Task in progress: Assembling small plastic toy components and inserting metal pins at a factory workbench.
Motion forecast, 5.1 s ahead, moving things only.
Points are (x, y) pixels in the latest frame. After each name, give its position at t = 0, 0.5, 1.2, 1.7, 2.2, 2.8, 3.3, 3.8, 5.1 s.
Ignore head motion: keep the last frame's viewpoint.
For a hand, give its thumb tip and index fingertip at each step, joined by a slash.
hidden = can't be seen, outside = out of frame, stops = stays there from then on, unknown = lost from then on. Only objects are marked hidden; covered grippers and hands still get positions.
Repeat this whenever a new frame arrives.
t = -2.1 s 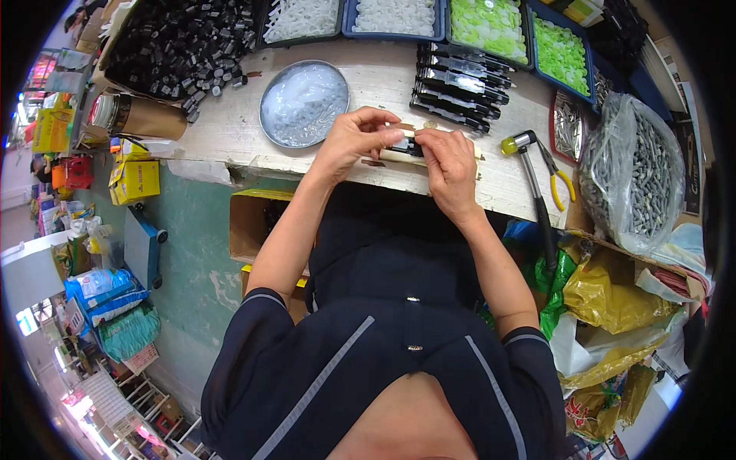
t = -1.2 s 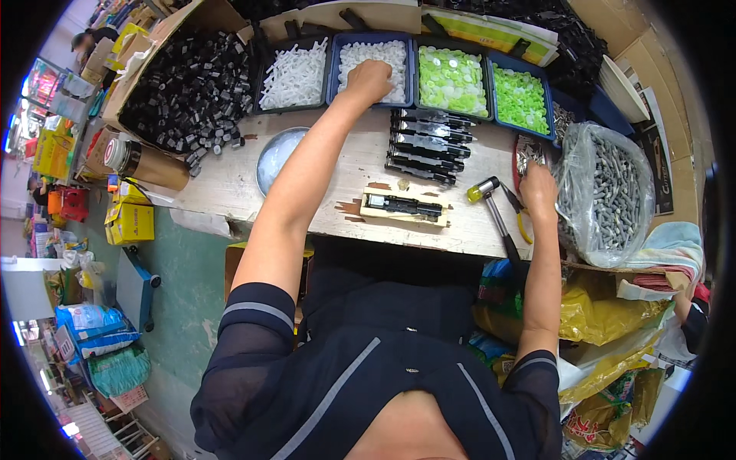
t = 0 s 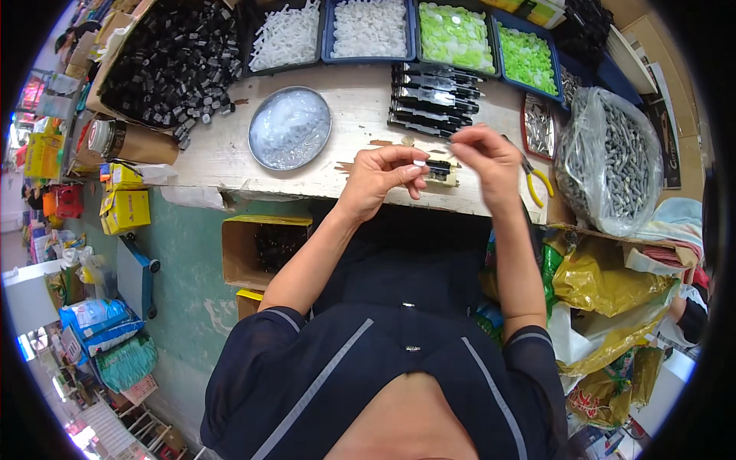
black plastic toy housing half: (432, 168) hidden hidden (390, 163) (418, 163) (423, 163) (423, 163) (423, 163) hidden
small white plastic gear: (420, 164) (416, 174) (401, 164) (397, 162) hidden hidden hidden hidden hidden
small metal pin: (450, 143) (414, 165) (404, 164) hidden hidden hidden hidden hidden hidden
pale green plastic gear: hidden hidden hidden hidden hidden hidden (446, 34) (420, 168) (415, 177)
small metal pin: hidden hidden hidden hidden hidden hidden hidden (424, 159) (413, 170)
left hand: (417, 168)/(425, 154) (415, 178)/(416, 158) (400, 167)/(406, 157) (392, 164)/(397, 147) (400, 160)/(394, 152) (444, 48)/(447, 47) (451, 36)/(450, 33) (413, 168)/(415, 162) (407, 183)/(412, 178)
right hand: (458, 146)/(459, 139) (419, 163)/(422, 157) (409, 165)/(412, 161) (409, 162)/(410, 159) (475, 142)/(470, 133) (539, 140)/(538, 134) (547, 133)/(543, 126) (435, 161)/(434, 156) (420, 172)/(415, 171)

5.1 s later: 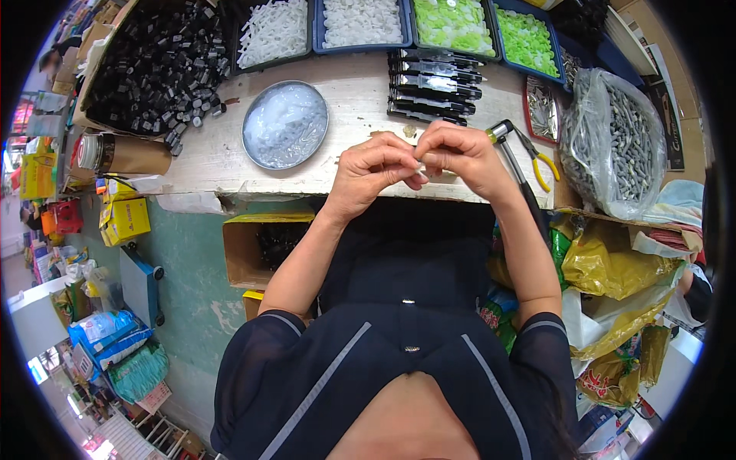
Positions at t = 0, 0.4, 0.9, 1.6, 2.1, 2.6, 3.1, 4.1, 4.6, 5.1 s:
black plastic toy housing half: hidden hidden (401, 154) (426, 156) (426, 156) (426, 156) (426, 156) (426, 156) (417, 154) (408, 153)
pale green plastic gear: (419, 167) (416, 155) (408, 153) hidden hidden hidden hidden hidden hidden hidden
bright green plastic gear: hidden hidden hidden hidden hidden (479, 84) (421, 149) (411, 147) (414, 149) (417, 151)
small metal pin: hidden hidden hidden hidden hidden hidden (431, 139) (414, 147) (415, 150) hidden
left hand: (411, 173)/(416, 168) (409, 154)/(414, 148) (401, 166)/(402, 146) (504, 97)/(501, 83) (521, 49)/(521, 48) (474, 82)/(481, 74) (411, 151)/(416, 142) (402, 147)/(406, 141) (408, 159)/(407, 144) (401, 159)/(397, 149)
right hand: (424, 160)/(418, 160) (426, 156)/(425, 146) (418, 162)/(416, 157) (538, 117)/(536, 113) (535, 115)/(532, 110) (544, 110)/(542, 101) (440, 132)/(436, 130) (421, 149)/(417, 142) (419, 160)/(424, 152) (429, 157)/(432, 153)

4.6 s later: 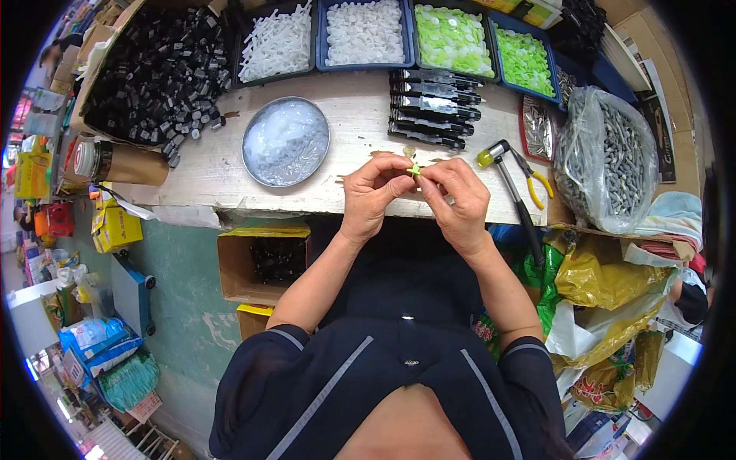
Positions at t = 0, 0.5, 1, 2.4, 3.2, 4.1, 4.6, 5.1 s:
thin white plastic rod: hidden hidden hidden hidden (309, 122) (366, 153) (383, 152) (405, 176)
gray plastic cylinder part: hidden hidden hidden hidden (613, 155) (399, 159) (404, 156) (421, 178)
left hand: (409, 180)/(409, 165) (401, 179)/(398, 169) (405, 181)/(405, 175) (301, 49)/(297, 39) (307, 125)/(307, 118) (357, 150)/(360, 140) (377, 154)/(377, 146) (404, 181)/(408, 172)
right hand: (420, 180)/(425, 173) (428, 177)/(431, 174) (422, 175)/(421, 171) (594, 144)/(592, 141) (614, 157)/(617, 146) (417, 171)/(411, 154) (422, 167)/(416, 153) (430, 189)/(426, 169)

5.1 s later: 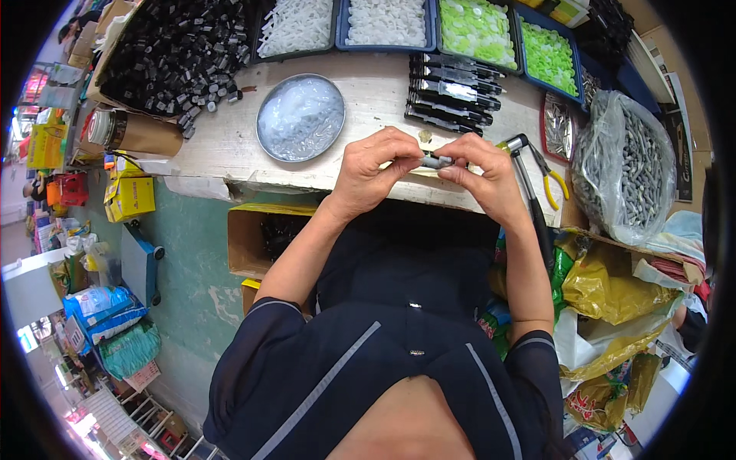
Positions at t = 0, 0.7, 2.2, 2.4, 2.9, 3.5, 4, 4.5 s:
black plastic toy housing half: (435, 161) (441, 164) (444, 166) (441, 163) (439, 165) (430, 160) (425, 161) (400, 158)
black plastic toy cover half: hidden hidden hidden hidden outside (529, 71) (433, 150) (402, 152)
left hand: (417, 165)/(421, 156) (427, 165)/(426, 148) (425, 164)/(421, 163) (421, 167)/(420, 163) (419, 176)/(423, 171) (409, 158)/(413, 147) (406, 157)/(412, 140) (394, 166)/(399, 139)
right hand: (443, 176)/(441, 155) (463, 169)/(463, 156) (474, 175)/(458, 167) (467, 172)/(455, 168) outside (524, 47)/(515, 36) (448, 167)/(449, 142) (414, 165)/(410, 144)

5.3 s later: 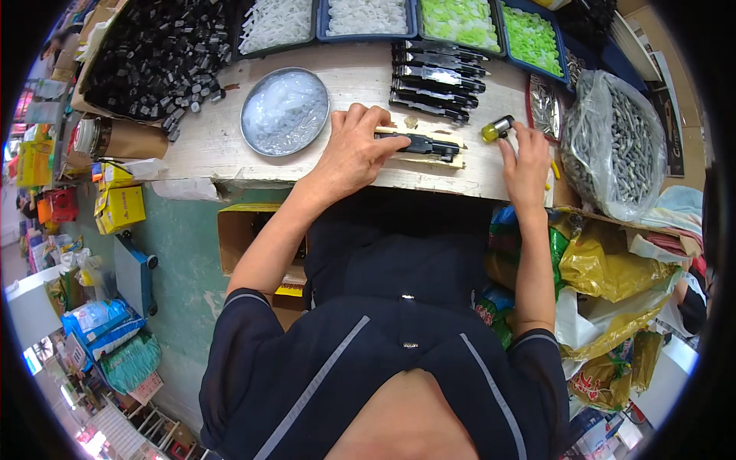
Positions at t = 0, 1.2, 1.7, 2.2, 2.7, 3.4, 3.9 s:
yellow-faced mallet with black handle: (520, 178) (498, 191) (480, 160) (462, 152) (525, 179) stops
black plastic toy housing half: (420, 148) (426, 148) (417, 146) (405, 146) (437, 110) (461, 55) (461, 55)
black plastic toy cover half: (420, 144) (427, 144) (417, 142) (405, 142) (437, 105) (460, 52) (460, 52)
left hand: (382, 152)/(408, 140) (385, 150)/(417, 141) (384, 147)/(402, 109) (407, 183)/(418, 168) (411, 105)/(426, 87) (365, 48)/(360, 28) (200, 139)/(189, 123)
right hand: (499, 144)/(509, 125) (466, 168)/(473, 162) (444, 140)/(446, 136) (428, 129)/(433, 127) (514, 151)/(514, 136) outside outside

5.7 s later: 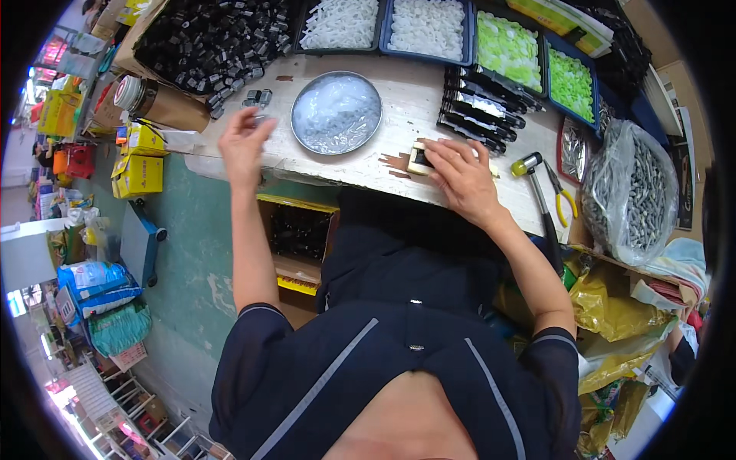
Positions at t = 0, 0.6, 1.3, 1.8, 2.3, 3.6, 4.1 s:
black plastic toy housing half: (443, 162) (453, 165) (460, 167) stops
small dark gray block: (258, 117) (425, 157) (418, 159) (414, 163) (414, 163) hidden hidden
small white plastic gear: hidden hidden hidden hidden (428, 18) (457, 157) (451, 156)
left hand: (272, 124)/(265, 115) (420, 164)/(427, 156) (420, 152)/(419, 139) (429, 41)/(420, 30) (430, 26)/(429, 20) (458, 166)/(457, 145) (453, 164)/(455, 139)
right hand: (435, 176)/(430, 153) (450, 158)/(450, 149) (488, 147)/(485, 141) (568, 157)/(569, 155) (573, 149)/(574, 145) (472, 152)/(469, 153) (459, 155)/(458, 153)

